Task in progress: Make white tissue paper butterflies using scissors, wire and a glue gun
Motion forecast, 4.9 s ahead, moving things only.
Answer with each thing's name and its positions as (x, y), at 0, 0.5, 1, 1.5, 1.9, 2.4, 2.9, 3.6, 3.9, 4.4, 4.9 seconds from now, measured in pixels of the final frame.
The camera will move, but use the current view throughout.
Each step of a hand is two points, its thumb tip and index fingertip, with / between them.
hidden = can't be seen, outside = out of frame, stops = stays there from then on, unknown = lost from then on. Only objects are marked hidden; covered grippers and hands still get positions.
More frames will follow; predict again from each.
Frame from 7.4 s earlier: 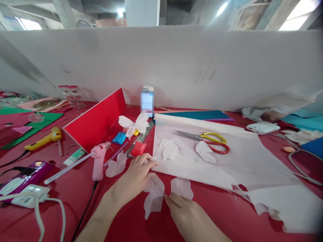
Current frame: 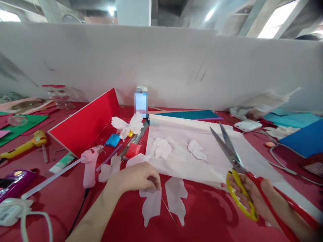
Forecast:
white tissue paper wing: (176, 198) (176, 198) (176, 198) (172, 189) (170, 190) (179, 192) (191, 194) hidden hidden hidden (196, 186)
thin wire: (168, 209) (163, 204) (163, 204) (158, 198) (158, 194) (157, 196) (155, 196) (159, 211) (160, 194) (159, 199) (163, 197)
left hand: (150, 189)/(158, 195) (147, 181)/(148, 182) (146, 180)/(147, 176) (145, 181)/(147, 175) (143, 180)/(147, 175) (143, 180)/(146, 175) (140, 181)/(143, 175) (139, 181)/(143, 175) (139, 181)/(141, 176) (139, 174)/(145, 176) (149, 218)/(155, 202)

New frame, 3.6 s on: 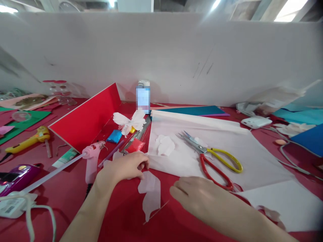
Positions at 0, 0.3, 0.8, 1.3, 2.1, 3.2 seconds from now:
thin wire: (161, 208) (163, 190) (162, 195) (165, 194) (164, 194) (168, 191)
left hand: (142, 178)/(146, 172) (142, 177)/(144, 173) (142, 171)/(148, 173) (152, 215)/(157, 199) stops
right hand: (188, 193)/(180, 199) (178, 187)/(172, 192) (176, 193)/(175, 199) (175, 195)/(175, 201) (173, 196)/(171, 197) (217, 158)/(212, 151)

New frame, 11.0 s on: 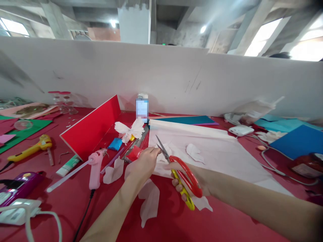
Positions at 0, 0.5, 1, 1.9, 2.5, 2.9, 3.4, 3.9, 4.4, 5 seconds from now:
scissors with red and yellow handles: (173, 167) (172, 167) (172, 167) (173, 164) (207, 156) (205, 159) stops
thin wire: hidden hidden hidden hidden (156, 148) (159, 148) (169, 163) (171, 171) (152, 199) (150, 203)
left hand: (153, 155)/(160, 155) (152, 160)/(159, 156) (152, 160)/(160, 153) (152, 156)/(161, 155) (152, 149)/(154, 149) (157, 146)/(155, 147) (170, 158)/(166, 158) (170, 164)/(168, 155) (136, 201)/(142, 196) (136, 217)/(143, 203)

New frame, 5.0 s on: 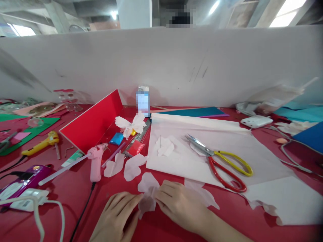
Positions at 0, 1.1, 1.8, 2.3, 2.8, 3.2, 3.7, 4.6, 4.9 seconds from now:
thin wire: (160, 142) (160, 142) (160, 142) (160, 140) (157, 161) (153, 185) stops
left hand: (135, 211)/(141, 197) (139, 210)/(148, 202) (140, 220)/(142, 208) (141, 221)/(143, 209) (137, 216)/(142, 208) (137, 214)/(143, 208) (136, 214)/(143, 209) (138, 218)/(145, 205) (138, 218)/(149, 205)
right hand: (160, 199)/(157, 204) (167, 204)/(164, 205) (165, 196)/(161, 199) (157, 143)/(161, 140) (169, 194)/(164, 196) (165, 196)/(157, 195) (171, 194)/(160, 194) (164, 196)/(163, 201) (165, 194)/(163, 200)

